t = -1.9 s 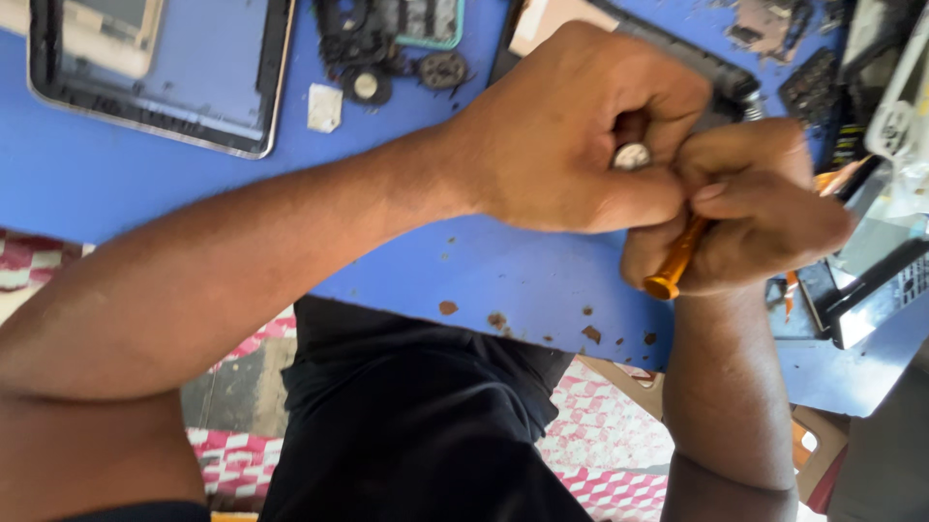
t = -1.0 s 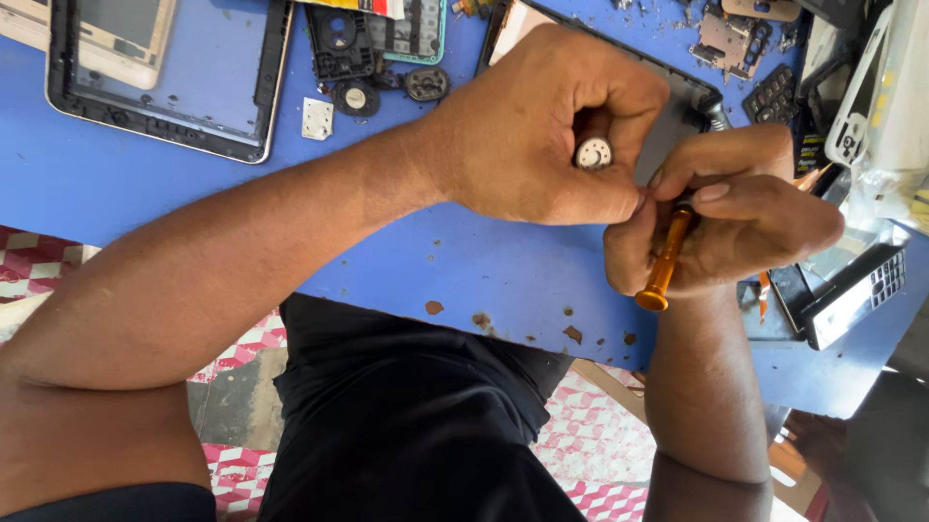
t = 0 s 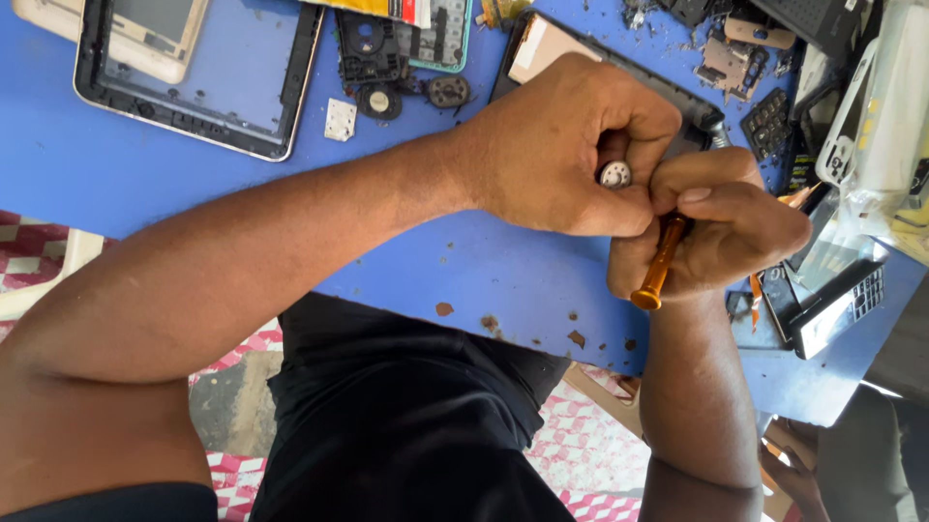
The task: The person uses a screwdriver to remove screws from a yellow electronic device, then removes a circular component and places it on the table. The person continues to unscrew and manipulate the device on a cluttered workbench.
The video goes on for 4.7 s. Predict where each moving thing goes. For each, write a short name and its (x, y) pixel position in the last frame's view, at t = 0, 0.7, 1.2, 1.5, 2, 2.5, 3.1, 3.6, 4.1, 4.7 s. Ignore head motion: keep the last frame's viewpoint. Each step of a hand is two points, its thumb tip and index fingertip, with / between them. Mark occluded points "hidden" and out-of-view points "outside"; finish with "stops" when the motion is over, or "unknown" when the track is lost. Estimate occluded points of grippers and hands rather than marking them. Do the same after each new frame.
orange precision screwdriver: (662, 261) (660, 254) (650, 245) (662, 285) (705, 160) (623, 177) (844, 183) (696, 279) (738, 247) (774, 263)
yellow phone housing: (655, 152) (655, 152) (655, 152) (655, 152) (589, 166) (583, 153) (664, 134) (664, 134) (681, 134) (662, 101)
small round silver speaker: (614, 175) (611, 156) (617, 159) (603, 125) (607, 78) (609, 44) (582, 90) hidden hidden hidden
left hand: (634, 208)/(602, 188) (627, 198)/(606, 181) (624, 209)/(605, 185) (641, 164)/(614, 152) (653, 103)/(615, 100) (654, 63)/(630, 69) (598, 109)/(598, 93) (580, 139)/(575, 139) (615, 180)/(642, 157) (625, 201)/(620, 194)
right hand: (634, 196)/(717, 199) (640, 187)/(726, 201) (627, 186)/(700, 198) (662, 209)/(717, 213) (652, 173)/(683, 131) (613, 169)/(632, 155) outside/(851, 121) (685, 271)/(694, 238) (736, 252)/(731, 223) (755, 262)/(791, 247)

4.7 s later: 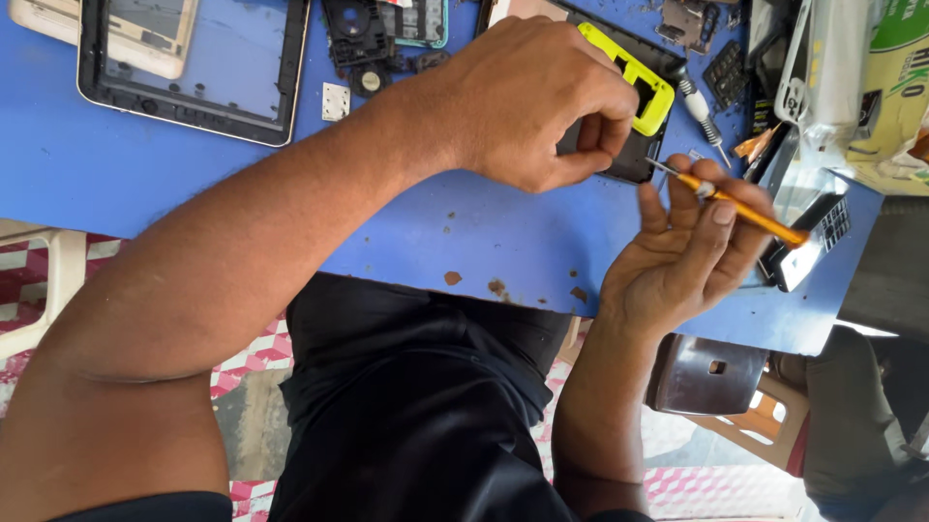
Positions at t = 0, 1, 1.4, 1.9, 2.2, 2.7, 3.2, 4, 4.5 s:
orange precision screwdriver: (734, 206) (714, 202) (705, 202) (732, 184) (688, 80) (679, 85) (660, 88) (645, 85) (628, 88)
left hand: (594, 162)/(588, 155) (588, 157)/(582, 151) (582, 158)/(580, 148) (526, 114)/(548, 105) (526, 127)/(532, 111) (533, 124)/(537, 117) (526, 122)/(521, 111) (517, 118)/(517, 111) (524, 112)/(515, 103)
right hand: (718, 206)/(748, 190) (680, 185)/(783, 240) (677, 184)/(778, 236) (710, 159)/(835, 201) (660, 79)/(798, 66) (646, 96)/(762, 79) (626, 94)/(729, 74) (614, 93)/(719, 68) (591, 97)/(684, 76)

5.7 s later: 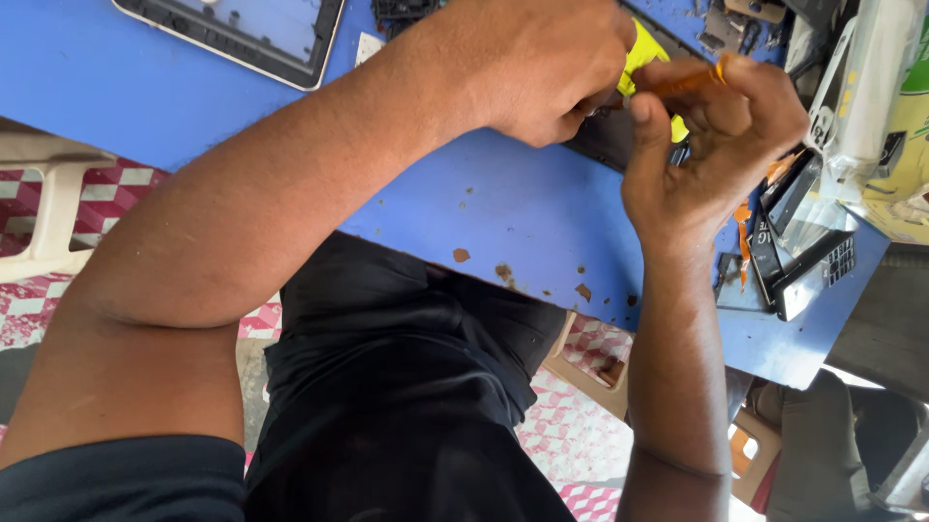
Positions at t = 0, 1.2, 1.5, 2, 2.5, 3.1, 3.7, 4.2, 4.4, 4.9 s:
orange precision screwdriver: (676, 87) (679, 81) (680, 84) (683, 89) (682, 92) (675, 90) (680, 85) (680, 85) (685, 84) (761, 76)
yellow phone housing: (644, 67) (644, 67) (644, 67) (644, 67) (644, 67) (644, 67) (644, 67) (644, 67) (644, 67) (660, 93)
left hand: (565, 105)/(553, 105) (561, 110)/(568, 109) (559, 110)/(573, 108) (560, 111)/(562, 102) (566, 112)/(571, 105) (563, 114)/(565, 108) (559, 108)/(569, 101) (561, 105)/(570, 102) (561, 105)/(578, 101) (595, 113)/(615, 82)
right hand: (630, 92)/(734, 79) (645, 82)/(736, 79) (645, 90)/(739, 79) (645, 86)/(742, 83) (642, 89)/(740, 88) (626, 94)/(723, 86) (647, 90)/(744, 75) (647, 82)/(741, 80) (650, 77)/(744, 79) (745, 67)/(863, 55)

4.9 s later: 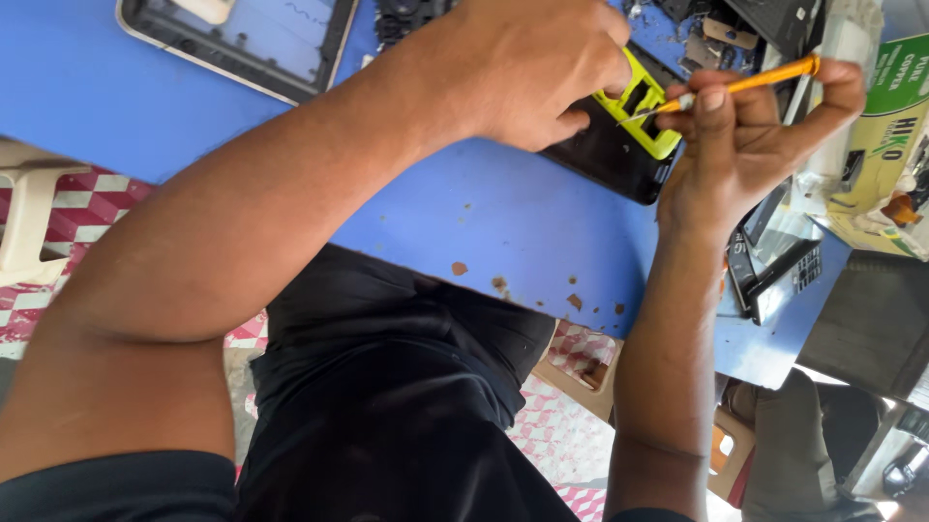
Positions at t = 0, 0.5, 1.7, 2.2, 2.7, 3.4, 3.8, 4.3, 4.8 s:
orange precision screwdriver: (730, 88) (744, 97) (787, 151) (784, 157) (776, 155) (771, 127) (764, 115) (759, 113) (664, 116)
yellow phone housing: (634, 104) (644, 76) (650, 104) stops
left hand: (572, 125)/(590, 94) (613, 133)/(603, 100) (656, 120)/(646, 108) (652, 117)/(643, 106) (648, 115)/(638, 104) (559, 86)/(627, 31) (604, 85)/(619, 68) (618, 75)/(626, 63) (567, 117)/(568, 99)
right hand: (715, 79)/(824, 68) (729, 94)/(847, 92) (765, 126)/(896, 170) (753, 132)/(897, 174) (757, 131)/(909, 174) (750, 105)/(893, 141) (737, 102)/(886, 131) (733, 98)/(866, 114) (640, 110)/(749, 103)

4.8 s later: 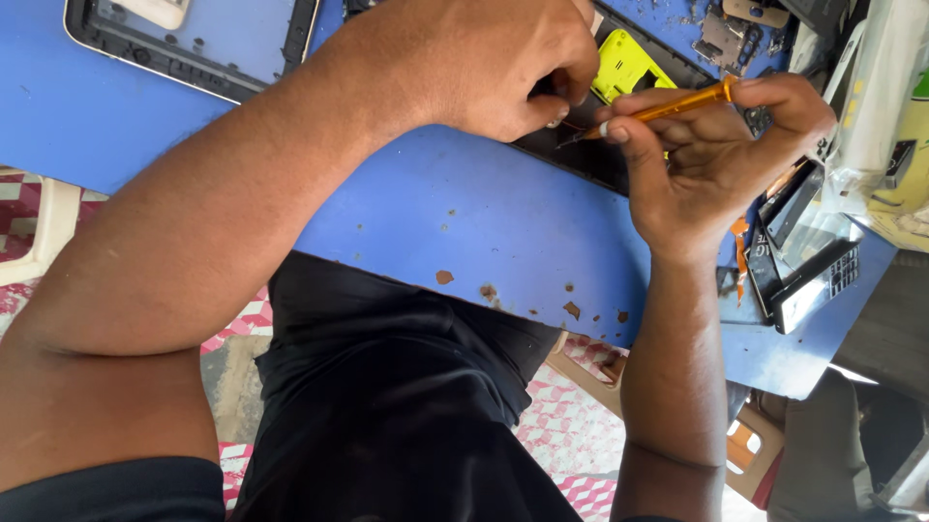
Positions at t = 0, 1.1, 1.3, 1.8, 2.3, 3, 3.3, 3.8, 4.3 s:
orange precision screwdriver: (658, 112) (808, 169) (813, 187) (798, 189) (797, 187) (794, 189) (791, 187) (801, 180) (784, 167)
yellow phone housing: (631, 73) (631, 73) (631, 73) (631, 73) (631, 73) (631, 73) (631, 73) (631, 73) (629, 106)
left hand: (555, 113)/(557, 94) (631, 126)/(633, 114) (640, 141)/(643, 130) (634, 146)/(642, 131) (635, 142)/(644, 128) (625, 147)/(641, 136) (624, 147)/(636, 134) (618, 142)/(634, 130) (595, 158)/(626, 122)
right hand: (633, 104)/(750, 96) (773, 139)/outside (785, 164)/outside (773, 158)/outside (776, 163)/outside (773, 169)/outside (770, 169)/outside (768, 164)/outside (751, 142)/outside

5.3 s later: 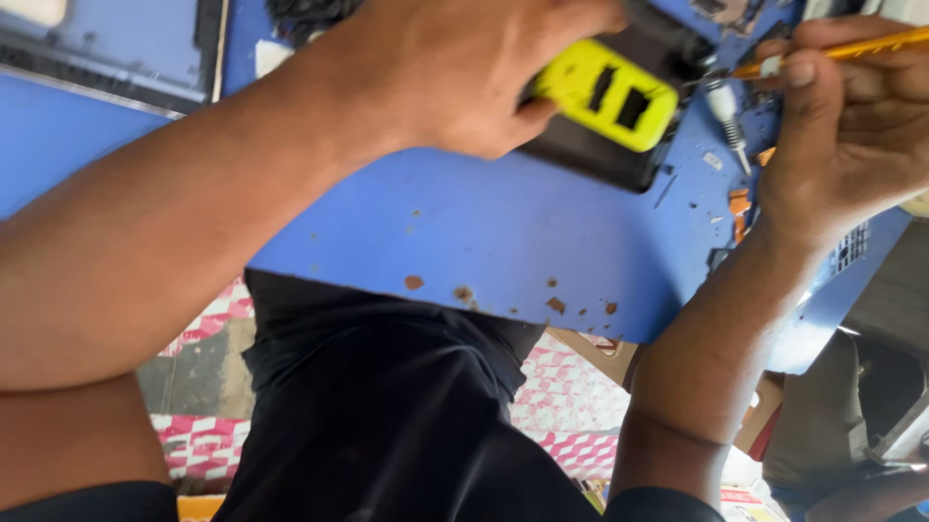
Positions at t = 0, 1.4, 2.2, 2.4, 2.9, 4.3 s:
orange precision screwdriver: (835, 54) (702, 163) (698, 115) (681, 112) (713, 185) (625, 110)
yellow phone housing: (605, 94) (586, 132) (587, 140) (586, 141) (592, 146) (600, 115)
left hand: (554, 112)/(613, 8) (553, 95)/(559, 70) (517, 137)/(641, 18) (515, 129)/(650, 11) (541, 96)/(526, 86) (549, 68)/(572, 64)
right hand: (809, 38)/(847, 21) (681, 147)/(776, 121) (651, 55)/(708, 7) (654, 66)/(735, 32) (720, 165)/(652, 175) (575, 109)/(690, 110)

